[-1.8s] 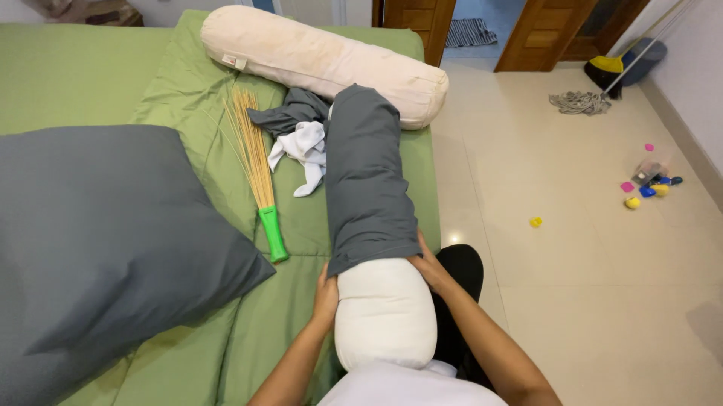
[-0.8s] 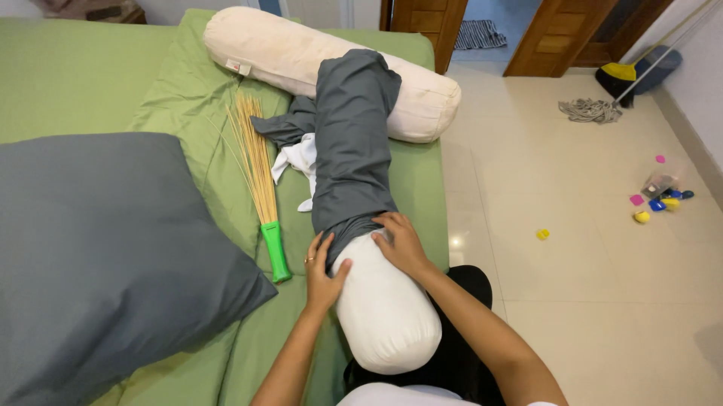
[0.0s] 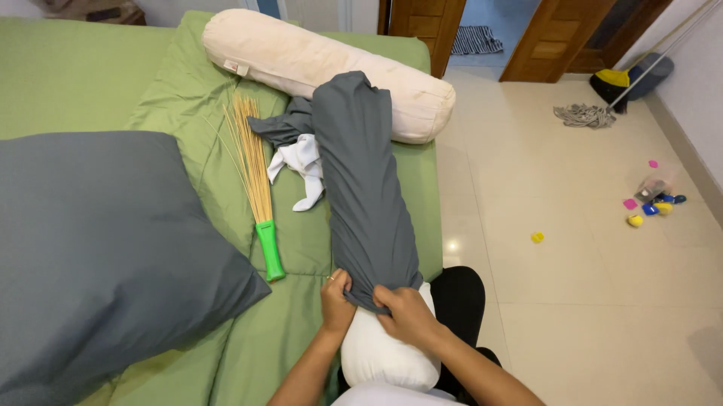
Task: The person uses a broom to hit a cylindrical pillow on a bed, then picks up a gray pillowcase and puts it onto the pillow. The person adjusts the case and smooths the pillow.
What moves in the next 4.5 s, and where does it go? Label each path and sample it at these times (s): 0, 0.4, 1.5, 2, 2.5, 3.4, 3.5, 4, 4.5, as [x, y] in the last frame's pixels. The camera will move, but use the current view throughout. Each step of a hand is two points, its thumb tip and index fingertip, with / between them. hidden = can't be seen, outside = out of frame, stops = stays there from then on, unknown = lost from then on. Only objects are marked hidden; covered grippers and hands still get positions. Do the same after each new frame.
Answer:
white cylindrical bolster pillow: [386, 350] [382, 333] [468, 332] [468, 371] [484, 361] [373, 277] [371, 274] [395, 261] [414, 240]
gray bolster pillowcase: [365, 192] [356, 196] [399, 192] [405, 207] [421, 214] [380, 143] [375, 141] [385, 142] [392, 129]
left hand: [349, 283]/[343, 284] [330, 314]/[328, 303] [383, 267]/[393, 253] [447, 254]/[452, 240] [413, 233]/[405, 219] [356, 171]/[333, 157] [355, 199]/[337, 186] [351, 240]/[352, 227] [374, 224]/[374, 222]
right hand: [381, 308]/[383, 301] [417, 273]/[414, 261] [505, 262]/[519, 266] [511, 341]/[514, 333] [561, 323]/[565, 315] [415, 239]/[433, 227] [403, 251]/[423, 236] [414, 274]/[431, 250] [446, 255]/[432, 243]

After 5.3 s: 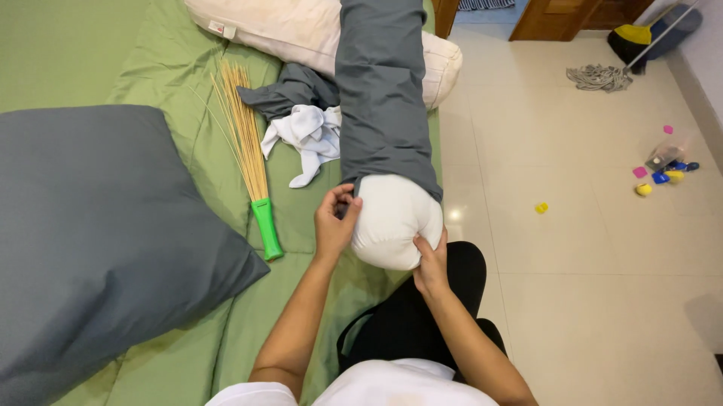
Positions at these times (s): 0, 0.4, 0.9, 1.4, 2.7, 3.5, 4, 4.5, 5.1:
white cylindrical bolster pillow: [395, 221] [397, 256] [379, 277] [396, 265] [379, 164] [404, 192] [420, 199] [429, 191] [419, 192]
gray bolster pillowcase: [384, 96] [378, 132] [374, 138] [374, 136] [380, 162] [416, 198] [427, 208] [435, 198] [424, 199]
left hand: [350, 200]/[346, 191] [350, 259]/[350, 262] [374, 271]/[361, 267] [364, 271]/[360, 266] [329, 287]/[322, 274] [322, 211]/[326, 207] [320, 125]/[298, 107] [311, 124]/[308, 129] [280, 110]/[282, 113]
right hand: [416, 237]/[433, 216] [407, 255]/[427, 235] [381, 252]/[380, 238] [410, 236]/[410, 233] [450, 284]/[454, 275] [525, 314]/[497, 279] [583, 302]/[577, 302] [597, 327]/[576, 308] [637, 328]/[609, 312]

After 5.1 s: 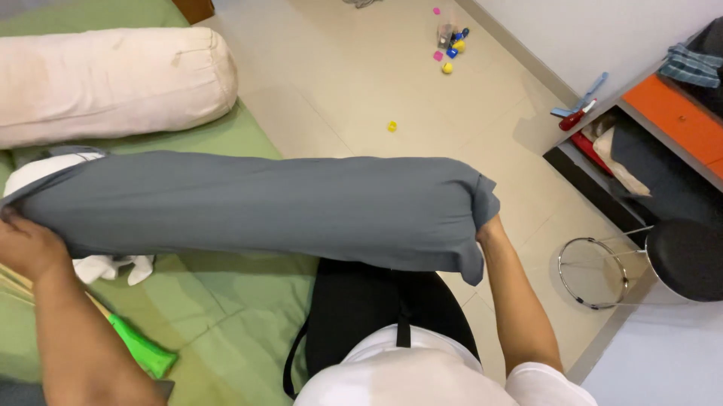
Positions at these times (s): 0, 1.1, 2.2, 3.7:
white cylindrical bolster pillow: [249, 205] [335, 261] [237, 290] [253, 246]
gray bolster pillowcase: [260, 208] [342, 259] [243, 288] [267, 240]
left hand: [13, 221]/[24, 221] [92, 236]/[75, 237] outside [39, 282]/[9, 306]
right hand: [483, 194]/[462, 194] [424, 176]/[410, 187] [411, 199]/[408, 200] [424, 129]/[424, 130]

